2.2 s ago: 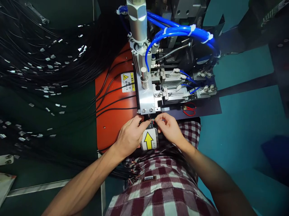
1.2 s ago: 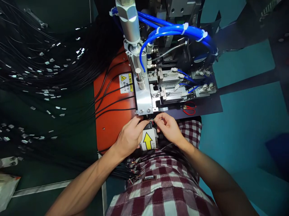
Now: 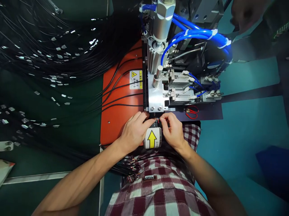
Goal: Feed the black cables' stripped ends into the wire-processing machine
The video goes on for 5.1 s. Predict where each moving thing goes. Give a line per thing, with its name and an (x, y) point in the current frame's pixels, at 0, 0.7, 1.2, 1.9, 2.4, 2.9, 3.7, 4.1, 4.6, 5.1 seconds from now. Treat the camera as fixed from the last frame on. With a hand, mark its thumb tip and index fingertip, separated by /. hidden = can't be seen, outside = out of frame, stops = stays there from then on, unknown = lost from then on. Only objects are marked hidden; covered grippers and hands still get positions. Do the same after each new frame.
black cable with stripped end: (126, 141) (125, 140) (125, 140) (123, 140) (121, 140) (113, 141) (110, 141) (109, 141) (105, 120) (103, 107)
left hand: (149, 124)/(155, 120) (150, 124)/(155, 120) (147, 123)/(153, 121) (148, 124)/(153, 121) (147, 125)/(152, 120) (148, 127)/(155, 120) (147, 127)/(155, 120) (143, 130)/(149, 120) (131, 131)/(134, 118) (126, 124)/(132, 116)
right hand: (163, 118)/(161, 121) (167, 118)/(166, 120) (157, 119)/(156, 120) (163, 120)/(162, 123) (162, 121)/(161, 123) (164, 117)/(162, 121) (161, 117)/(161, 121) (161, 118)/(161, 121) (162, 118)/(161, 120) (188, 128)/(183, 127)

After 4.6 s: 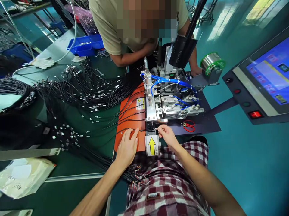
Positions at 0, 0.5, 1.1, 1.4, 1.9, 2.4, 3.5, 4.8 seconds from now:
black cable with stripped end: (118, 133) (118, 123) stops
black cable with stripped end: hidden hidden hidden (91, 161) (116, 150) (130, 150) (128, 149) (124, 148)
left hand: (136, 139)/(138, 129) (132, 131)/(137, 127) (113, 163)/(119, 164) (106, 157)/(113, 154) (141, 147)/(146, 144) (152, 142)/(156, 137) (155, 134)/(156, 136) (152, 140)/(155, 139)
right hand: (158, 126)/(159, 130) (181, 135)/(179, 136) (163, 154)/(164, 158) (153, 161)/(149, 157) (159, 140)/(159, 141) (157, 139)/(156, 139) (157, 136)/(157, 138) (156, 136)/(158, 140)

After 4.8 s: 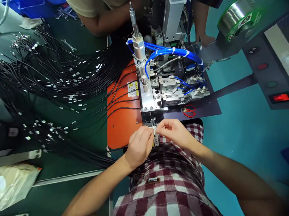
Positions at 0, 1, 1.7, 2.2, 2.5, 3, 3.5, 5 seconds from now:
left hand: (152, 134)/(155, 133) (148, 124)/(147, 126) (151, 125)/(149, 127) (152, 127)/(148, 130) (150, 127)/(149, 130) (151, 128)/(150, 131) (154, 132)/(153, 134) (153, 130)/(151, 132)
right hand: (156, 130)/(158, 134) (149, 129)/(152, 133) (152, 131)/(153, 134) (155, 131)/(154, 134) (150, 131)/(153, 135) (151, 133)/(152, 131) (157, 130)/(156, 135) (153, 131)/(153, 130)

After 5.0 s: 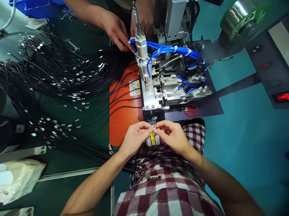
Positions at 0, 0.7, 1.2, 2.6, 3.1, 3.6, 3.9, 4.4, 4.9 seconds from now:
black cable with stripped end: (117, 150) (118, 148) (118, 148) (116, 131) stops
left hand: (154, 128)/(152, 131) (154, 128)/(153, 130) (154, 128)/(153, 130) (143, 122)/(150, 119) stops
right hand: (154, 129)/(154, 128) (154, 130)/(156, 131) (155, 129)/(156, 131) (158, 116)/(159, 119) (158, 116)/(159, 119) (159, 116)/(159, 120) (158, 117)/(158, 120) (158, 117)/(158, 119) (159, 116)/(158, 117)

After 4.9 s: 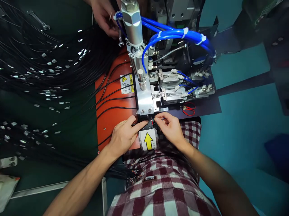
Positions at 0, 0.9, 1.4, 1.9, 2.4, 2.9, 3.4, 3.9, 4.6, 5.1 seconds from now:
black cable with stripped end: (103, 141) (103, 141) (103, 142) (103, 141) (103, 142) (104, 143) (105, 144) (106, 144) (99, 153) (100, 147)
left hand: (137, 126)/(146, 121) (138, 126)/(146, 121) (138, 126)/(147, 121) (139, 126)/(146, 122) (138, 126)/(146, 121) (138, 126)/(146, 121) (141, 130)/(148, 122) (144, 127)/(150, 121) (129, 143)/(135, 137) (113, 165)/(115, 164)
right hand: (156, 119)/(155, 120) (157, 118)/(157, 122) (154, 119)/(154, 121) (157, 123)/(157, 125) (156, 123)/(156, 126) (156, 121)/(157, 123) (159, 117)/(158, 122) (155, 117)/(156, 121) (169, 128)/(169, 132) (165, 143)/(167, 145)

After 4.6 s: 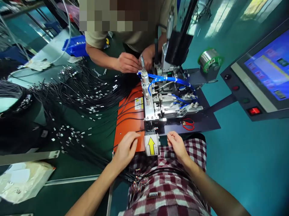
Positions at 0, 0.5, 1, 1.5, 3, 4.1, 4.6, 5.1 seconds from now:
black cable with stripped end: hidden hidden (93, 167) (118, 172) (122, 164) (120, 163) (122, 163) (126, 165)
left hand: (136, 142)/(141, 138) (121, 165)/(122, 166) (105, 166)/(112, 161) (135, 166)/(138, 162) (146, 144)/(146, 143) (145, 141)/(145, 145) (148, 144)/(148, 147) (137, 139)/(143, 130)
right hand: (167, 134)/(168, 139) (164, 145)/(166, 149) (156, 158)/(155, 158) (149, 157)/(147, 154) (147, 146)/(149, 149) (143, 147)/(145, 150) (150, 145)/(150, 148) (156, 154)/(157, 158)

